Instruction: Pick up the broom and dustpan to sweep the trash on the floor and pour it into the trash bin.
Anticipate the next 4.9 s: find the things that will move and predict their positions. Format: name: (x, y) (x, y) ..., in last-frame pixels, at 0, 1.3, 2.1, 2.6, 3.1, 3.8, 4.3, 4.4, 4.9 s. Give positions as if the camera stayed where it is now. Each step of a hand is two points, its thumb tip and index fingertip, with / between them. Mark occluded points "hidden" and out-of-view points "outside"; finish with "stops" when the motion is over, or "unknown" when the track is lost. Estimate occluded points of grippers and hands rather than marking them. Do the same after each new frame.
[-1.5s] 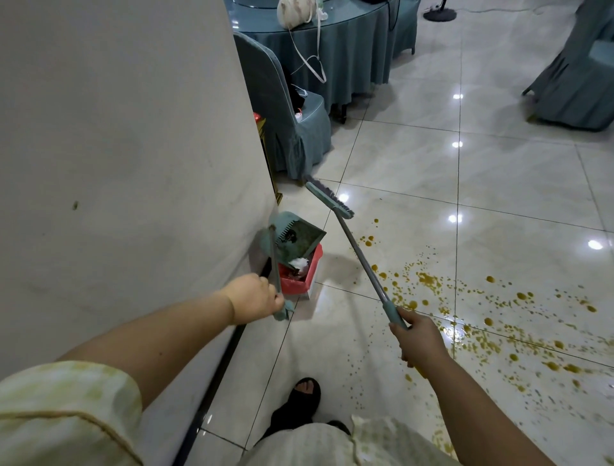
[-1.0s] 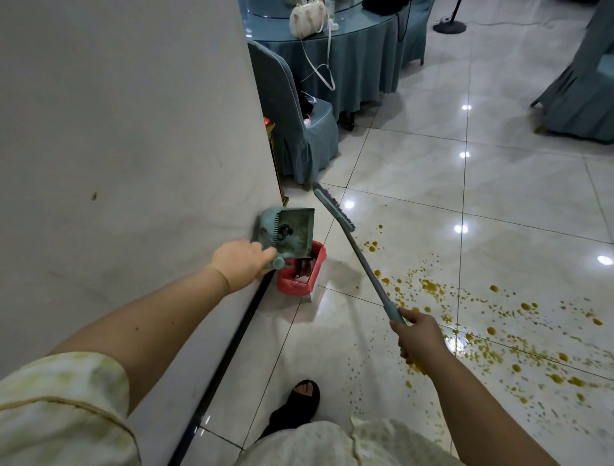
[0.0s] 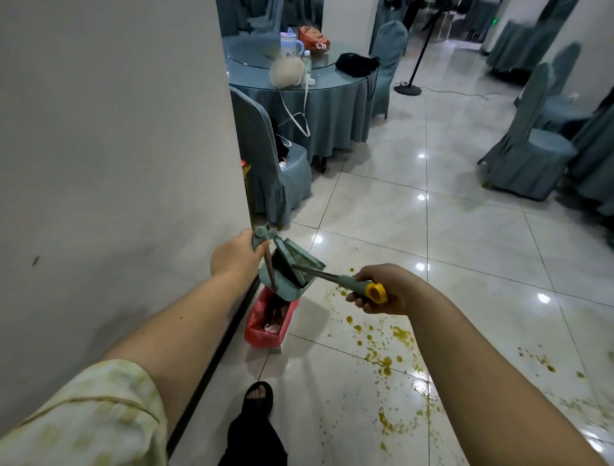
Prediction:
grey-green broom with yellow tip: (321, 275) (305, 212) (285, 225) (282, 225) (282, 231) (280, 223) stops
green long-handled dustpan: (286, 273) (295, 263) (282, 271) (280, 269) (278, 268) (274, 270) (274, 271) (274, 270) (285, 269)
left hand: (267, 238)/(252, 246) (283, 188)/(276, 189) (275, 189)/(267, 192) (271, 186)/(272, 180) (269, 188)/(275, 179) (267, 187)/(274, 174) (269, 188)/(274, 176) (269, 187)/(272, 177) (266, 191)/(267, 190)
right hand: (357, 280)/(353, 290) (306, 171)/(305, 165) (286, 187)/(283, 179) (281, 190)/(279, 182) (283, 207)/(283, 198) (266, 204)/(275, 198) (266, 206)/(273, 199) (270, 206)/(275, 199) (279, 195)/(279, 193)

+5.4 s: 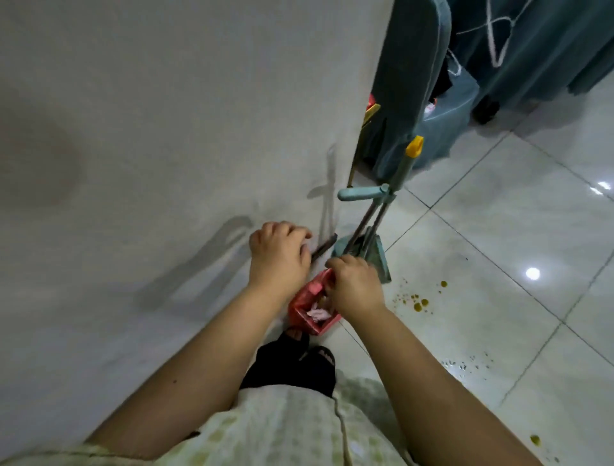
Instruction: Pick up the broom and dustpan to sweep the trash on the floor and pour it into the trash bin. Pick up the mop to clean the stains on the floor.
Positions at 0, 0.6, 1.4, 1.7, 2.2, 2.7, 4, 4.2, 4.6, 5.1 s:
left hand: (303, 246)/(306, 241) (40, 451)/(37, 434) outside outside outside outside outside outside outside outside
right hand: (328, 279)/(329, 267) (32, 434)/(26, 412) outside outside unknown

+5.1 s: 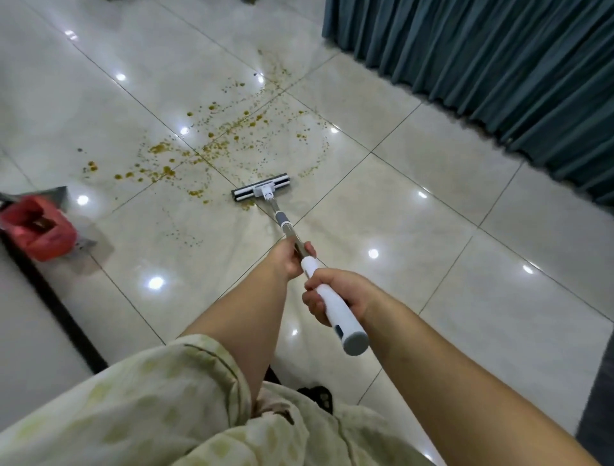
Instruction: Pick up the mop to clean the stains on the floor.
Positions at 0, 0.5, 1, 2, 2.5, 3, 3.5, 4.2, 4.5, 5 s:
white-handled sponge mop: (293, 235) (272, 164) (237, 76) (285, 197) (306, 219) (273, 105) (284, 41) outside outside (291, 1)
left hand: (299, 236)/(300, 241) (282, 182)/(283, 184) (247, 97)/(253, 106) (299, 208)/(301, 213) (312, 207)/(313, 226) (289, 135)/(290, 136) (294, 81)/(296, 81) (293, 33)/(298, 36) (285, 29)/(287, 28) (295, 36)/(299, 37)
right hand: (307, 289)/(307, 288) (279, 209)/(281, 208) (244, 107)/(245, 106) (293, 231)/(298, 239) (300, 249)/(307, 242) (274, 135)/(280, 133) (284, 73)/(290, 68) (295, 31)/(298, 28) (285, 25)/(287, 21) (297, 27)/(300, 24)

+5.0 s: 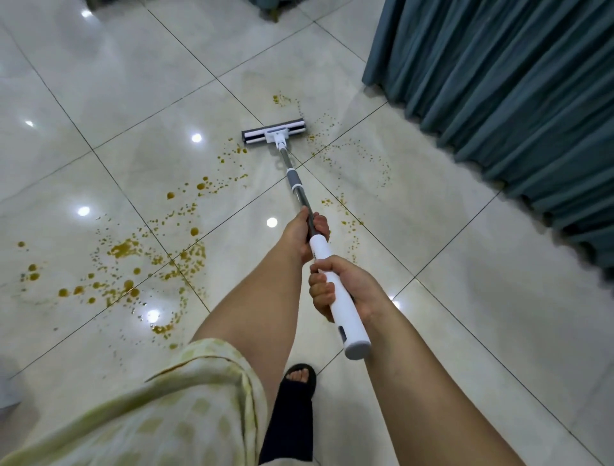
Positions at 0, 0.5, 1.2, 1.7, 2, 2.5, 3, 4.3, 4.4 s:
white-handled sponge mop: (301, 197) outside (433, 366) (425, 166) (412, 85) (392, 20) (445, 69) outside outside
left hand: (310, 208)/(318, 220) (387, 445)/outside (427, 348)/(428, 352) (419, 185)/(427, 192) (407, 116)/(416, 119) (388, 46)/(395, 54) (436, 96)/(447, 101) outside outside
right hand: (309, 270)/(315, 272) outside outside (471, 243)/(481, 240) (453, 138)/(460, 130) (430, 53)/(434, 46) (488, 102)/(504, 106) outside outside

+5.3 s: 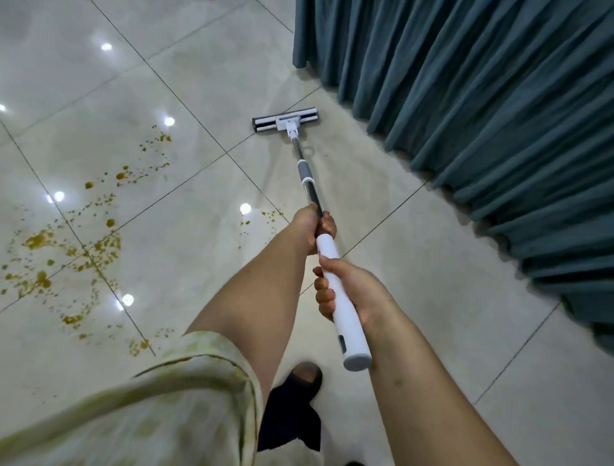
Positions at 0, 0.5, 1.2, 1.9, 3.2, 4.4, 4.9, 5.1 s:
white-handled sponge mop: (312, 192) (303, 306) outside outside outside outside outside outside
left hand: (322, 207)/(328, 217) (315, 300)/(323, 322) outside outside outside (160, 444)/outside outside outside
right hand: (315, 263)/(318, 275) (304, 409)/(306, 434) outside outside outside outside outside outside

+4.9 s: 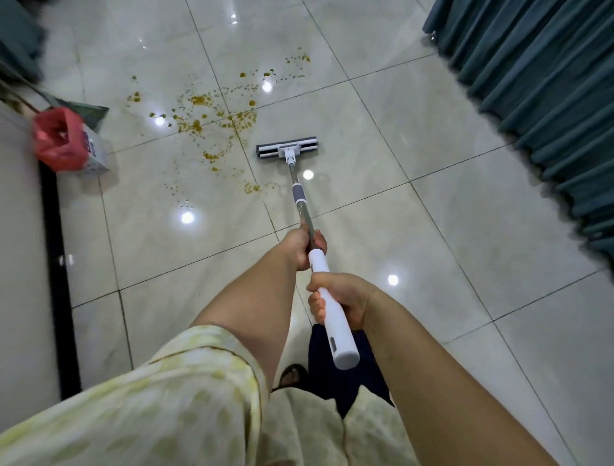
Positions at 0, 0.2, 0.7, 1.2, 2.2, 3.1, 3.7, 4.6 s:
white-handled sponge mop: (304, 212) (283, 262) (298, 438) outside (42, 228) outside outside outside
left hand: (313, 221)/(319, 233) (294, 264)/(301, 279) (305, 397)/(314, 411) (251, 465)/outside (100, 235)/(99, 241) (46, 57)/(43, 60) (42, 24)/(42, 28) (28, 120)/(25, 122)
right hand: (308, 295)/(313, 292) (293, 362)/(297, 359) outside outside (16, 309)/(18, 303) outside outside outside

